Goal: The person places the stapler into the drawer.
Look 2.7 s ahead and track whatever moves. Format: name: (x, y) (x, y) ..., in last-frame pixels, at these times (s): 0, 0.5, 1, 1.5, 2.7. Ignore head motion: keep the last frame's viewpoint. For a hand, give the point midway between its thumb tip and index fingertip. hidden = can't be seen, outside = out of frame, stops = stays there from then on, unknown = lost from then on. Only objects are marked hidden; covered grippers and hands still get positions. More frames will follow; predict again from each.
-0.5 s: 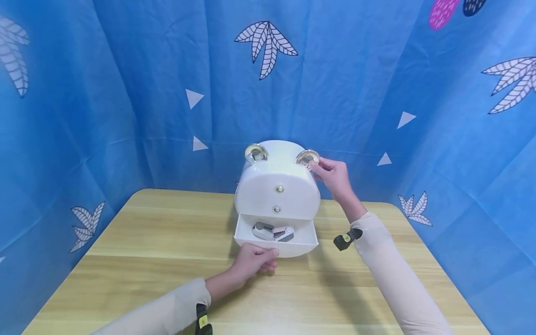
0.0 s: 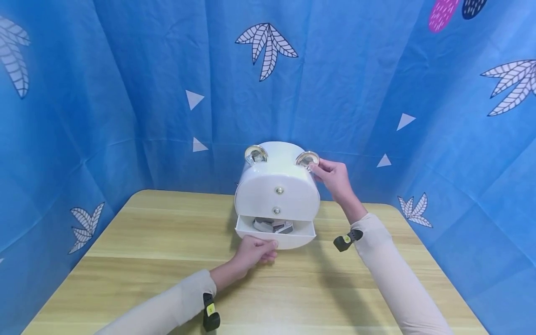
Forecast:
white plastic organizer drawer: (276, 237) (276, 234) (276, 232) (276, 230) (276, 226)
left hand: (273, 247) (273, 243) (273, 239) (273, 236) (273, 230)

